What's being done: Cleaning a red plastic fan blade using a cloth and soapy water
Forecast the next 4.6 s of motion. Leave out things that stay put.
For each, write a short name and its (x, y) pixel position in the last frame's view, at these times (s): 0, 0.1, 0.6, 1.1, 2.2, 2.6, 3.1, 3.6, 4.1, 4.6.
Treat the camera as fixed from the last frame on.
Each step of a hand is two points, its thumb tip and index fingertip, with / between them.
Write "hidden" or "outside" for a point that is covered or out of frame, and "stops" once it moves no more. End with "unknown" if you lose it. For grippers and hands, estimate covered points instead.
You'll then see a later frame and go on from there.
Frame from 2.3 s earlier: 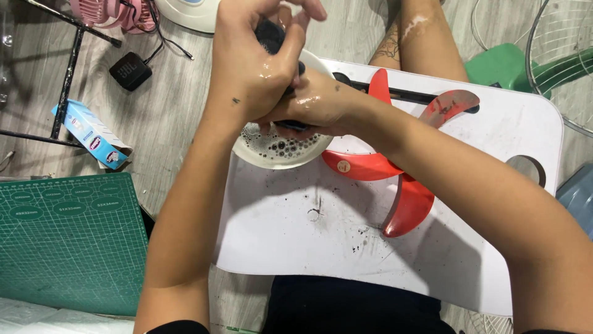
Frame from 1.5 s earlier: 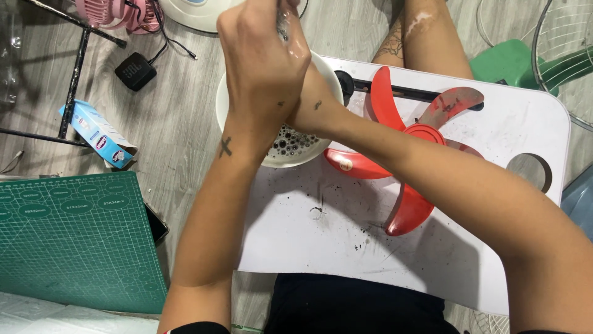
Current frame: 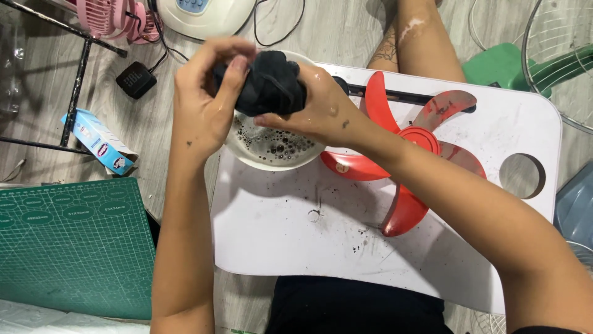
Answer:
dark grey cloth: (267, 83) (265, 87) (260, 110) (260, 110) (507, 229) (481, 228) (493, 225) (498, 228) (499, 228) (485, 228)
red plastic fan blade: (417, 146) (417, 146) (417, 146) (417, 146) (417, 146) (417, 146) (417, 146) (417, 146) (417, 146) (418, 133)
left hand: (243, 63)/(252, 50) (241, 72)/(253, 67) (238, 96)/(242, 74) (231, 79)/(235, 73) (444, 222)/(461, 199) (437, 208)/(448, 172) (417, 212)/(424, 200) (372, 202)/(374, 204) (405, 208)/(390, 209) (410, 202)/(406, 206)
right hand: (261, 124)/(267, 86) (261, 123)/(266, 80) (263, 75)/(258, 66) (273, 92)/(249, 65) (539, 240)/(535, 217) (499, 286)/(498, 240) (438, 223)/(455, 211) (420, 208)/(423, 206) (440, 208)/(439, 207) (423, 220)/(422, 210)

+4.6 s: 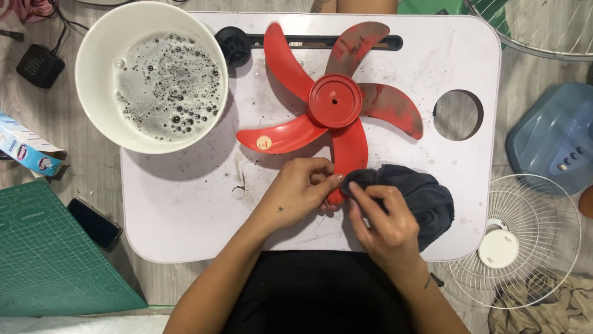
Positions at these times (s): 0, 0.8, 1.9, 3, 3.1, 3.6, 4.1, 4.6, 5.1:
dark grey cloth: (415, 201) (409, 202) (411, 199) (412, 194) (423, 197) (420, 191) (428, 198) (397, 183) (397, 181)
red plastic fan blade: (335, 101) (328, 98) (320, 98) (334, 101) (338, 99) (350, 97) stops
right hand: (354, 198)/(350, 189) (345, 218)/(341, 205) (351, 199)/(350, 195) (366, 171)/(349, 154) (363, 176)/(347, 157) (358, 193)/(342, 172) (359, 179)/(341, 155) (380, 154)/(357, 129) (367, 160)/(350, 132)

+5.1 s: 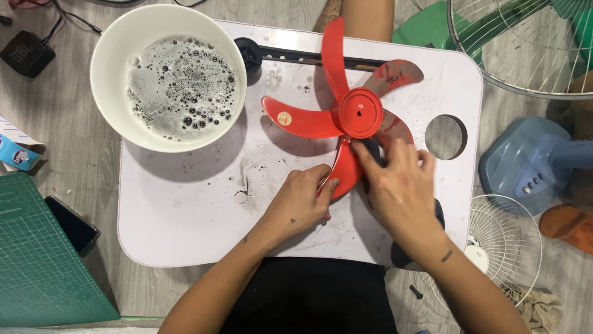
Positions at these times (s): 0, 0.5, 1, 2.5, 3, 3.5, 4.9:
dark grey cloth: (394, 190) (402, 188) (390, 186) (417, 204) (388, 198) (401, 193) (394, 199)
red plastic fan blade: (359, 113) (349, 107) (353, 97) (359, 100) (345, 96) (371, 81) (414, 135)
left hand: (334, 185)/(334, 198) (333, 182)/(330, 195) (344, 178)/(349, 158) (340, 185)/(350, 153) (324, 172)/(334, 152) (339, 184)/(349, 151) (366, 198)/(376, 181)
right hand: (366, 170)/(352, 142) (432, 155)/(422, 123) (400, 147)/(410, 149) (345, 150)/(344, 136) (392, 179)/(390, 164) (433, 173)/(434, 158) (415, 190)/(418, 175)

